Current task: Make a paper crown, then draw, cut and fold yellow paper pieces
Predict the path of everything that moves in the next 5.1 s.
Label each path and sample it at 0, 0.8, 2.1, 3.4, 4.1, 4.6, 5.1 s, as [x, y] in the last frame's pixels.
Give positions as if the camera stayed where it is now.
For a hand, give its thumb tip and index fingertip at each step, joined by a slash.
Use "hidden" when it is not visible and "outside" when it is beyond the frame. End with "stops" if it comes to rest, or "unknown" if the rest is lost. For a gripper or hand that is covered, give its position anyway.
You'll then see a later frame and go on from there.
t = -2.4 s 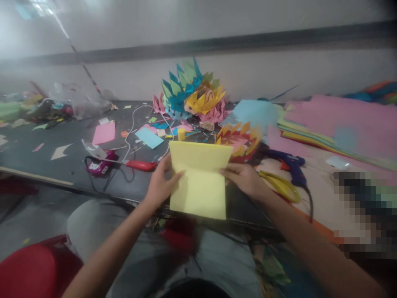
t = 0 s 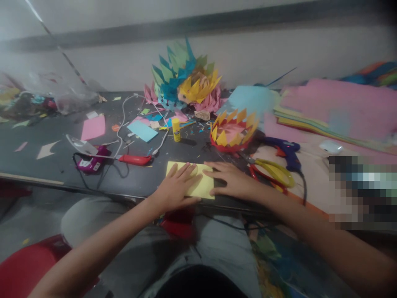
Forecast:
folded yellow paper: [190, 180] [187, 180] [189, 182] [193, 181] [208, 220] [205, 219] [198, 211]
right hand: [209, 193]/[202, 172] [201, 191]/[200, 170] [202, 191]/[213, 170] [212, 181]/[210, 175] [211, 204]/[221, 212] [230, 214]/[236, 222] [223, 199]/[219, 205]

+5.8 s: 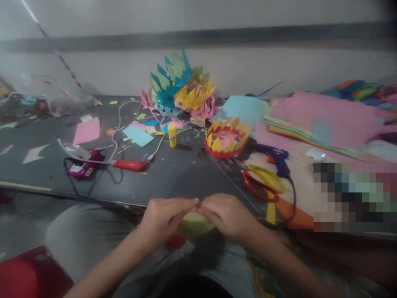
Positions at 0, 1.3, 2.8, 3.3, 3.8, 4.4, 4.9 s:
folded yellow paper: [195, 224] [192, 188] [192, 193] stops
clear plastic ruler: [231, 175] [231, 175] [213, 180] [208, 181] stops
left hand: [183, 206]/[198, 203] [174, 185]/[176, 171] [198, 202]/[197, 189] [198, 199]/[200, 184] stops
right hand: [200, 206]/[204, 217] [212, 181]/[211, 169] [227, 182]/[216, 176] [210, 188]/[197, 180] stops

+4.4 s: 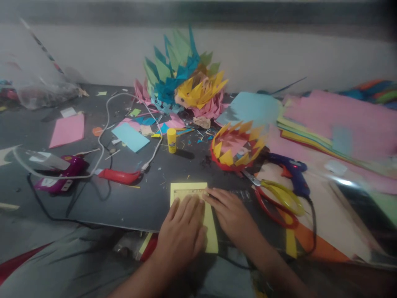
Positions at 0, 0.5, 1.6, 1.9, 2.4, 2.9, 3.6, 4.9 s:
red pen: hidden hidden hidden [232, 165] [229, 177] [221, 205] [239, 181] [194, 186]
left hand: [205, 225]/[204, 201] [203, 224]/[204, 202] [205, 221]/[204, 198] [205, 221]/[203, 197] [204, 221]/[202, 199] [204, 214]/[200, 209] [205, 212]/[199, 196] [202, 213]/[200, 209]
right hand: [217, 206]/[200, 195] [215, 207]/[200, 196] [229, 162]/[232, 165] [234, 167]/[235, 167] [233, 171]/[236, 173] [202, 209]/[206, 216] [223, 178]/[226, 192] [187, 186]/[186, 190]

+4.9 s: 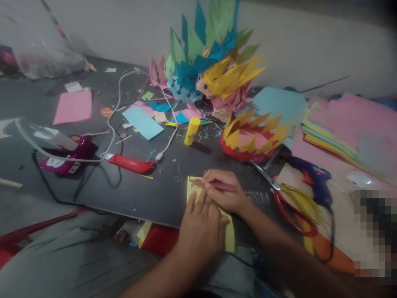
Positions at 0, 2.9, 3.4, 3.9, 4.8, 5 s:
red pen: [216, 185] hidden hidden [249, 222] [240, 199] [239, 193]

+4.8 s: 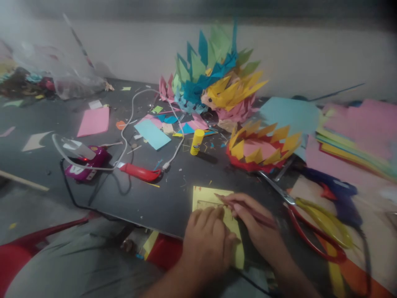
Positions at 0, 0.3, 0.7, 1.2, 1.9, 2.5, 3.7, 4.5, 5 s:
red pen: [247, 212] [245, 206] [247, 202] [246, 199] [224, 205] [221, 205] [246, 202] [249, 207] [253, 206]
right hand: [234, 202]/[225, 202] [233, 198]/[225, 198] [233, 195]/[228, 191] [236, 193]/[229, 190] [215, 201]/[210, 201] [212, 201]/[208, 202] [278, 188]/[242, 199] [289, 191]/[249, 221] [286, 190]/[239, 171]

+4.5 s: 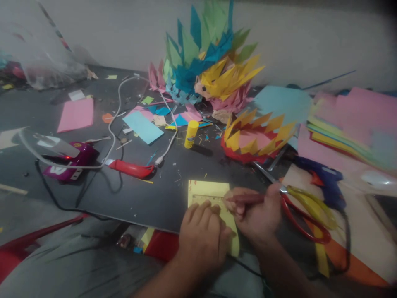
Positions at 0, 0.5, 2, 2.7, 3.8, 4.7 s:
clear plastic ruler: [232, 205] [232, 205] [232, 206] [236, 196] [225, 192] [224, 191]
red pen: [246, 199] [249, 197] [248, 197] [267, 208] [257, 200] [256, 200]
left hand: [226, 226]/[224, 216] [225, 225]/[224, 215] [226, 228]/[224, 217] [240, 224]/[234, 218] [226, 223]/[217, 216] [227, 224]/[218, 213]
right hand: [287, 181]/[245, 213] [283, 181]/[236, 163] [234, 187]/[227, 182] [254, 206]/[248, 199] [243, 199]/[239, 193] [242, 200]/[238, 193]

